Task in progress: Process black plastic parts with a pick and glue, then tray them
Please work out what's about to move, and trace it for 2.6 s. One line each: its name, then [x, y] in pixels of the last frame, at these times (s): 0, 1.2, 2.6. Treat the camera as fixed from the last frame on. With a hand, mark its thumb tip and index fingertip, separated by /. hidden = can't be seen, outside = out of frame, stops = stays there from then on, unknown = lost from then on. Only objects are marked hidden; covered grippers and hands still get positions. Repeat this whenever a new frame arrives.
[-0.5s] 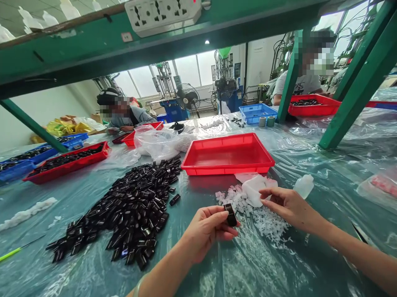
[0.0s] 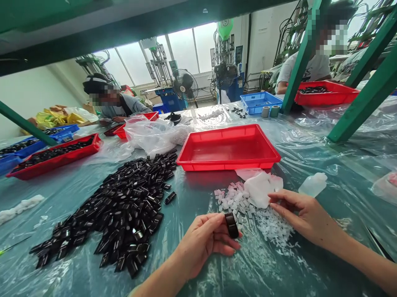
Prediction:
black plastic part: [231, 225] [249, 250] [255, 264]
metal tweezers: [378, 244] hidden [269, 212]
left hand: [225, 213]/[237, 224] [242, 232]/[254, 252] [253, 256]/[261, 266]

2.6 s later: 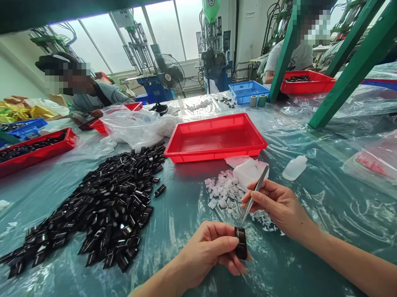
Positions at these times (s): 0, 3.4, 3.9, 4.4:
black plastic part: [241, 243] hidden hidden [195, 207]
metal tweezers: [254, 196] hidden hidden [244, 244]

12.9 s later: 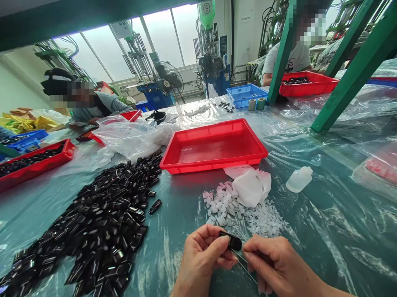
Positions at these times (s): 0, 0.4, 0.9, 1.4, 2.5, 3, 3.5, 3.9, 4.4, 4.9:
black plastic part: [233, 242] [233, 242] [234, 244] [233, 243] [231, 256] [229, 254] [229, 257] [234, 264] [238, 271] [238, 278]
white squeeze glue bottle: [299, 179] [299, 179] [299, 179] [299, 179] [299, 179] [299, 179] [299, 179] [299, 179] [300, 180] [294, 191]
small needle pick with green hub: [242, 248] [242, 249] [244, 249] [242, 250] [245, 257] [246, 252] [259, 261] [271, 269] [286, 279] [286, 279]
left hand: [231, 236]/[227, 238] [232, 235]/[227, 239] [233, 236]/[228, 241] [232, 236]/[228, 238] [233, 243]/[230, 240] [237, 259]/[238, 252] [234, 243]/[227, 245] [235, 242]/[232, 249] [242, 255]/[234, 253] [242, 256]/[236, 260]
right hand: [246, 252]/[249, 270] [246, 250]/[247, 269] [247, 251]/[249, 272] [246, 252]/[248, 271] [251, 255]/[253, 268] [251, 250]/[251, 263] [260, 260]/[264, 274] [281, 276]/[281, 285] [295, 190]/[304, 171] [283, 198]/[283, 184]

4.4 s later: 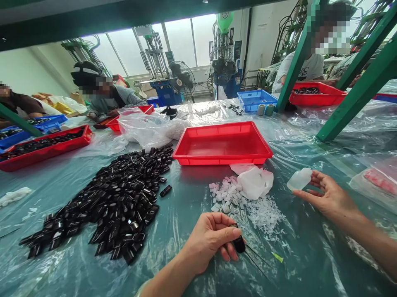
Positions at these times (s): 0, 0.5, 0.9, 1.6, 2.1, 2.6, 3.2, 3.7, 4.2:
black plastic part: [238, 242] [238, 246] [239, 246] [248, 250] [250, 255] [251, 256] stops
white squeeze glue bottle: [300, 179] [293, 188] [278, 206] [269, 225] [267, 229] [267, 231] [270, 232] [266, 231] [272, 233]
left hand: [244, 229]/[236, 229] [244, 229]/[238, 234] [241, 226]/[236, 235] [262, 265]/[250, 253] [263, 272]/[251, 266] [264, 273]/[251, 270] [264, 274]/[248, 269] [264, 278]/[246, 271] [264, 276]/[250, 269]
right hand: [294, 186]/[304, 172] [282, 192]/[284, 181] [270, 213]/[267, 201] [278, 218]/[257, 208] [280, 228]/[256, 217] [286, 234]/[256, 221] [290, 238]/[259, 225] [285, 238]/[255, 224] [293, 241]/[260, 226]

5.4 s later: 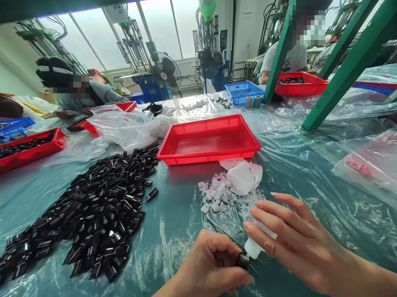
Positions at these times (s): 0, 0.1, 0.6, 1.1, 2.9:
black plastic part: [243, 262] [242, 262] [243, 263] [240, 258] [121, 177]
white squeeze glue bottle: [260, 234] [258, 233] [256, 234] [255, 224] hidden
left hand: [255, 283]/[240, 274] [255, 283]/[239, 275] [256, 285]/[240, 278] [254, 283]/[241, 266] [138, 185]/[133, 182]
right hand: [281, 241]/[249, 230] [277, 239]/[247, 228] [270, 234]/[246, 229] [263, 222]/[245, 219] unknown

